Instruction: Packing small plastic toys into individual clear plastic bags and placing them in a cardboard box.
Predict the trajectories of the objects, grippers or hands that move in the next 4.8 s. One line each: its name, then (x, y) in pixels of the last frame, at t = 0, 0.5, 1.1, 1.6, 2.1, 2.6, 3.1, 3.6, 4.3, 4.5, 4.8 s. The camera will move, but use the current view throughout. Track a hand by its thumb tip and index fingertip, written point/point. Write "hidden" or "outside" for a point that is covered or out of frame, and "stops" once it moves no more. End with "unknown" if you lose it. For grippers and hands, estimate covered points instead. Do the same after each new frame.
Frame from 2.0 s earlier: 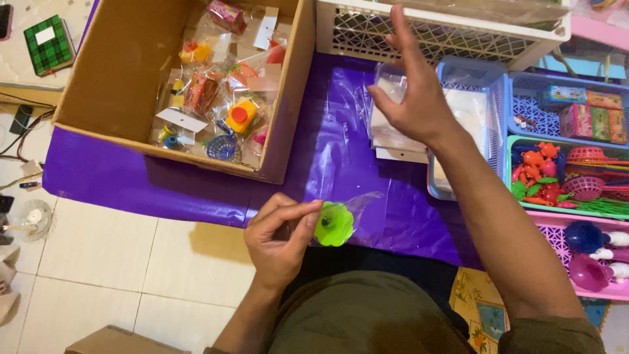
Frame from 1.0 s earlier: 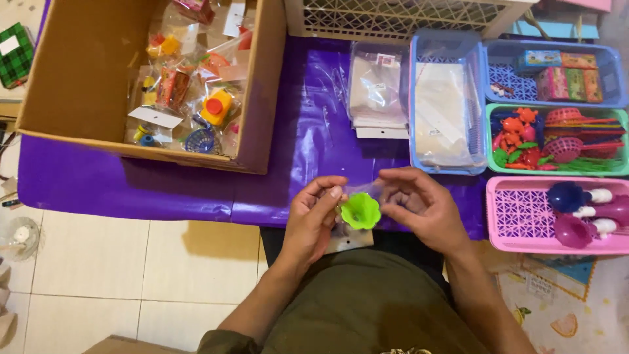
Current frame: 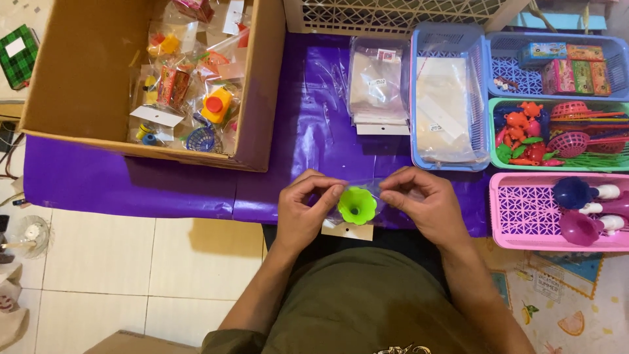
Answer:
green toy trumpet in clear bag: (356, 207) (356, 207) (361, 204) (356, 204) (357, 202) (357, 205) (354, 205) (353, 203) (360, 207) (361, 207) (367, 216)
left hand: (343, 186)/(344, 180) (341, 183)/(343, 181) (344, 185)/(345, 183) (337, 181)/(339, 175) (335, 182)/(338, 174) (332, 184)/(338, 182) (344, 189)/(331, 172) (342, 189)/(343, 167) (330, 192)/(333, 185) (357, 207)/(347, 178) (372, 206)/(368, 199)
right hand: (383, 192)/(383, 183) (385, 188)/(384, 185) (391, 186)/(389, 183) (385, 187)/(383, 177) (385, 186)/(381, 181) (384, 188)/(379, 187) (387, 192)/(375, 195) (379, 192)/(384, 176) (386, 204)/(390, 189) (381, 204)/(385, 192) (382, 203)/(382, 181)

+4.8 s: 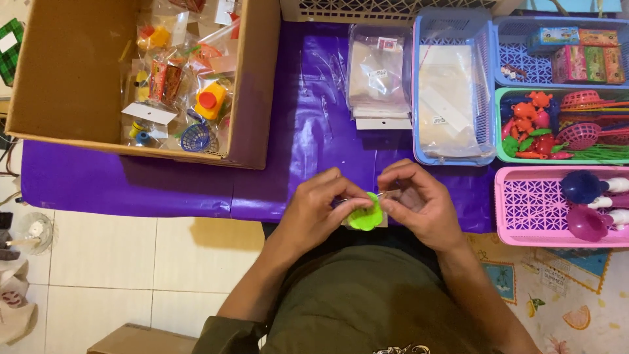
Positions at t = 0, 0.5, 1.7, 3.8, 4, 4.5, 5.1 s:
green toy trumpet in clear bag: (365, 214) (373, 197) (362, 199) (362, 199) (362, 199) (362, 199) (350, 202)
left hand: (369, 205)/(366, 198) (339, 185)/(343, 159) (343, 170)/(339, 134) unknown
right hand: (380, 201)/(380, 178) (392, 172)/(396, 164) (386, 177)/(382, 145) (386, 176)/(377, 150) (387, 176)/(377, 150) (382, 187)/(380, 161) (368, 209)/(370, 173)

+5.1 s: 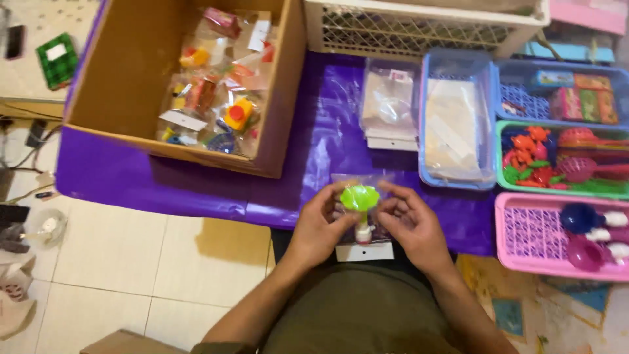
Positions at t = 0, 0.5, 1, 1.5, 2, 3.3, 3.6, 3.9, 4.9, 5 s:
green toy trumpet in clear bag: (362, 211) (350, 184) (297, 98) (221, 79) (228, 78) (224, 103) (234, 86) stops
left hand: (361, 218)/(355, 190) (266, 210)/(236, 172) (242, 163)/(218, 147) (250, 160)/(226, 157) (249, 161)/(225, 157) (250, 158)/(231, 154) (251, 161)/(236, 150) (246, 164)/(233, 152) (253, 173)/(231, 149) (254, 174)/(231, 148)
right hand: (378, 220)/(381, 187) (355, 213)/(362, 185) (302, 133)/(313, 96) (227, 71)/(251, 68) (256, 89)/(258, 82) (238, 94)/(239, 101) (236, 82)/(228, 88) (370, 193)/(351, 183) (464, 224)/(455, 210) (475, 212)/(472, 197)

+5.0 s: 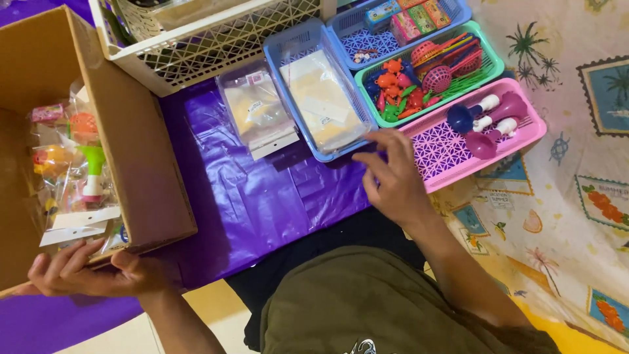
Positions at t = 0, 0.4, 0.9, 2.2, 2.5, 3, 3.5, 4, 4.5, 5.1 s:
clear plastic bag with white header: hidden hidden (320, 103) (290, 211) (252, 219) (271, 210) (282, 198) (277, 206) (278, 210) (275, 205)
left hand: (119, 265)/(98, 247) (111, 267)/(97, 248) (106, 267)/(97, 244) (288, 233)/(289, 228) (253, 226)/(249, 218) (229, 222)/(227, 216) (235, 225)/(237, 228) (237, 232)/(233, 231) (239, 233)/(238, 234) (236, 232)/(238, 224)
right hand: (366, 166)/(355, 155) (352, 149)/(342, 142) (331, 127)/(335, 106) (302, 210)/(291, 181) (299, 244)/(289, 233) (328, 210)/(322, 207) (339, 182)/(336, 180) (332, 183)/(326, 181) (320, 194)/(328, 193) (327, 184)/(328, 173)

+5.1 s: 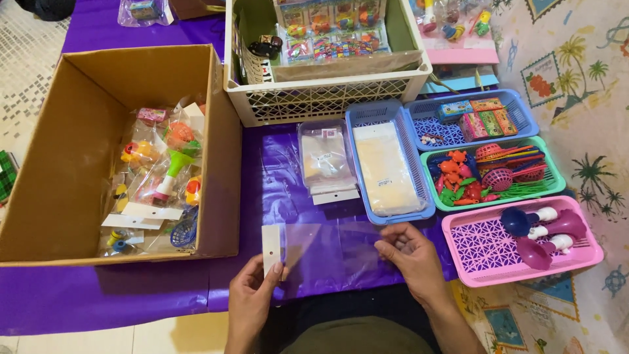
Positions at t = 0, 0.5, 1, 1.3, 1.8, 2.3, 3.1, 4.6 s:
clear plastic bag with white header: (322, 251) (320, 250) (324, 268) (328, 263) (328, 256) (322, 244) (317, 227) (317, 227)
left hand: (281, 266)/(282, 258) (281, 264)/(284, 264) (280, 265)/(288, 265) (275, 255)/(294, 255) (267, 257)/(294, 245) (317, 270)/(311, 241) (318, 264)/(313, 232) (319, 263)/(312, 236)
right hand: (377, 246)/(380, 235) (380, 245)/(374, 238) (379, 261)/(369, 263) (382, 265)/(363, 261) (378, 276)/(366, 259) (375, 267)/(367, 255) (506, 169)/(493, 155) (484, 166)/(487, 153)

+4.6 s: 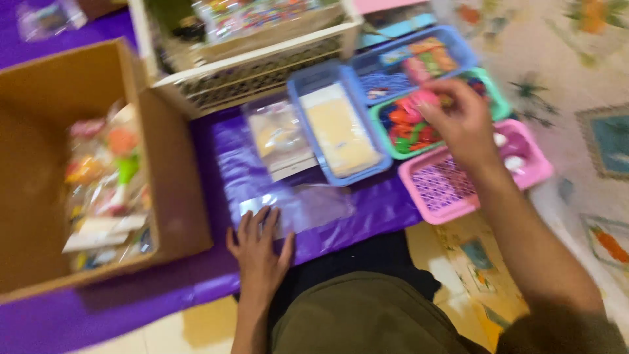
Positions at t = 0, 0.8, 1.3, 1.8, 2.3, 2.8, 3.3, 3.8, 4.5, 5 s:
pink toy strainer scoop: (423, 102) (303, 247) (282, 225) (280, 226) (277, 231) (277, 229) (277, 226) (279, 224) (298, 236) (279, 215)
left hand: (291, 236)/(278, 212) (296, 242)/(291, 227) (283, 232)/(269, 214) (281, 232)/(270, 213) (276, 241)/(269, 208) (293, 243)/(268, 210) (274, 236)/(261, 207) (274, 235)/(266, 210) (300, 248)/(291, 219) (281, 226)/(273, 204)
right hand: (420, 105)/(421, 92) (316, 224)/(296, 233) (309, 248)/(302, 244) (308, 251)/(300, 248) (312, 246)/(302, 247) (309, 258)/(300, 250) (308, 249)/(293, 252) (310, 246)/(295, 247) (340, 211)/(335, 207) (321, 199)/(317, 196)

